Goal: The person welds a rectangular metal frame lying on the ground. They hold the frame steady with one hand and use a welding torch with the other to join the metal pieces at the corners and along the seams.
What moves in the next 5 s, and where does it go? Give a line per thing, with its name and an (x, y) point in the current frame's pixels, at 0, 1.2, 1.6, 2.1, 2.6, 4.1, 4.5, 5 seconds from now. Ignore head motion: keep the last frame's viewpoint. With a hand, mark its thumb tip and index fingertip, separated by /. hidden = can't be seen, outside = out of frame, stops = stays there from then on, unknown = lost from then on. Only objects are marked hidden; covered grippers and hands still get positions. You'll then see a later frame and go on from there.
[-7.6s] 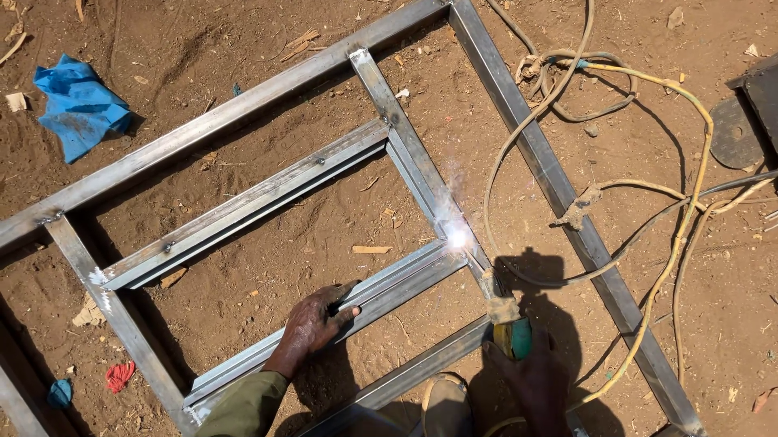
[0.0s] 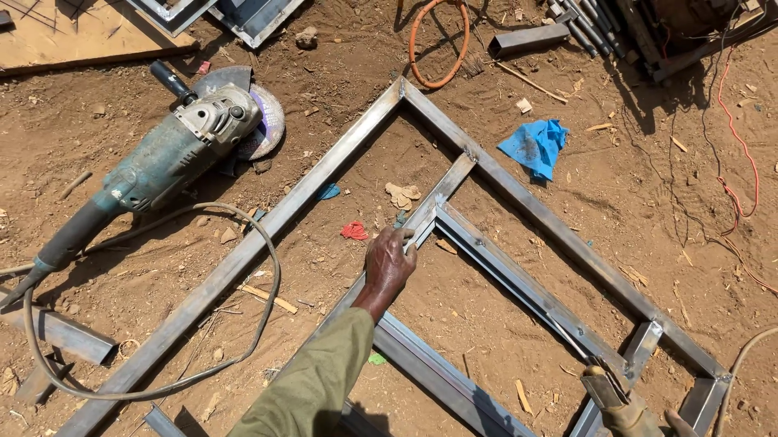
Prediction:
yellow and green welding electrode holder: hidden (526, 309) (525, 309) (521, 311) (517, 309) (475, 262) stops

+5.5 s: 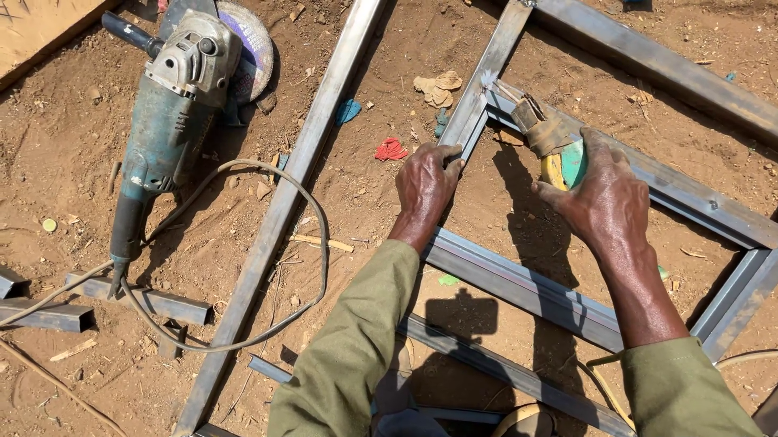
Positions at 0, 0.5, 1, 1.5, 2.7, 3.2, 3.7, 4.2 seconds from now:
yellow and green welding electrode holder: (554, 147) (568, 150) (563, 159) (560, 159) (559, 164) (553, 160) (550, 163) (548, 163)
left hand: (460, 164)/(458, 150) (406, 132)/(414, 118) (432, 230)/(416, 210) (428, 225)/(420, 216) (425, 225)/(416, 216) stops
right hand: (537, 191)/(585, 130) (553, 196)/(604, 135) (548, 200)/(595, 141) (542, 201)/(590, 142) (541, 204)/(590, 146) (535, 201)/(584, 143) (533, 205)/(579, 146) (533, 205)/(577, 146)

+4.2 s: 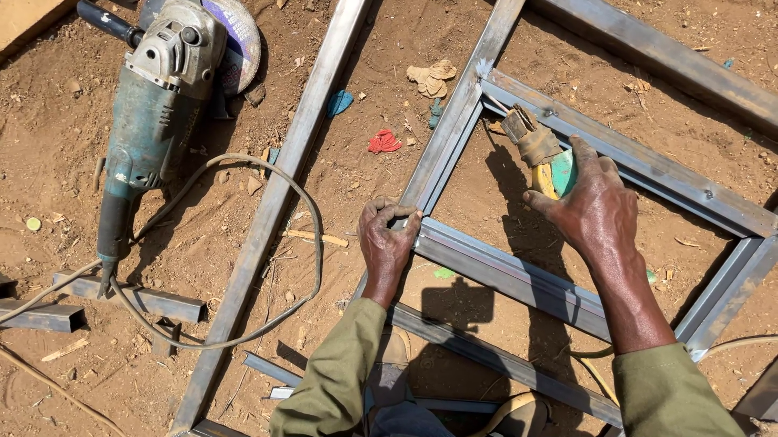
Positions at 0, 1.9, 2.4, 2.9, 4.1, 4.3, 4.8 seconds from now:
yellow and green welding electrode holder: (545, 155) hidden hidden (710, 311) (645, 296) (567, 281) (494, 261)
left hand: (417, 216)/(413, 211) (404, 240)/(441, 215) (432, 240)/(434, 213) (435, 235)/(440, 219) (426, 281)/(447, 237) (438, 282)/(446, 239) (448, 285)/(441, 284)

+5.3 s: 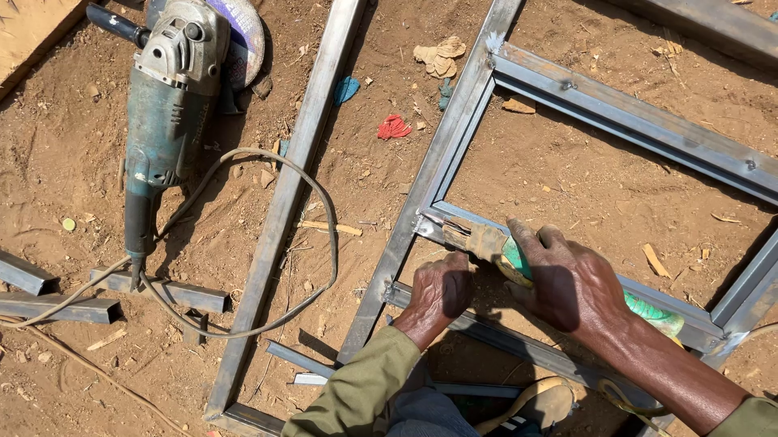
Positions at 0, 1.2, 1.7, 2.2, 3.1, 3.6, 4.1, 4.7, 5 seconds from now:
left hand: (469, 275)/(462, 271) (471, 275)/(467, 268) (469, 275)/(465, 259) (461, 274)/(462, 252) (465, 266)/(463, 263) (472, 277)/(467, 250) (468, 275)/(471, 250) stops
right hand: (510, 287)/(515, 229) (503, 285)/(516, 219) (507, 285)/(513, 221) (511, 284)/(518, 216) (510, 280)/(518, 217) (514, 280)/(529, 214) (506, 284)/(523, 216) (516, 286)/(518, 216) (513, 287)/(519, 222)

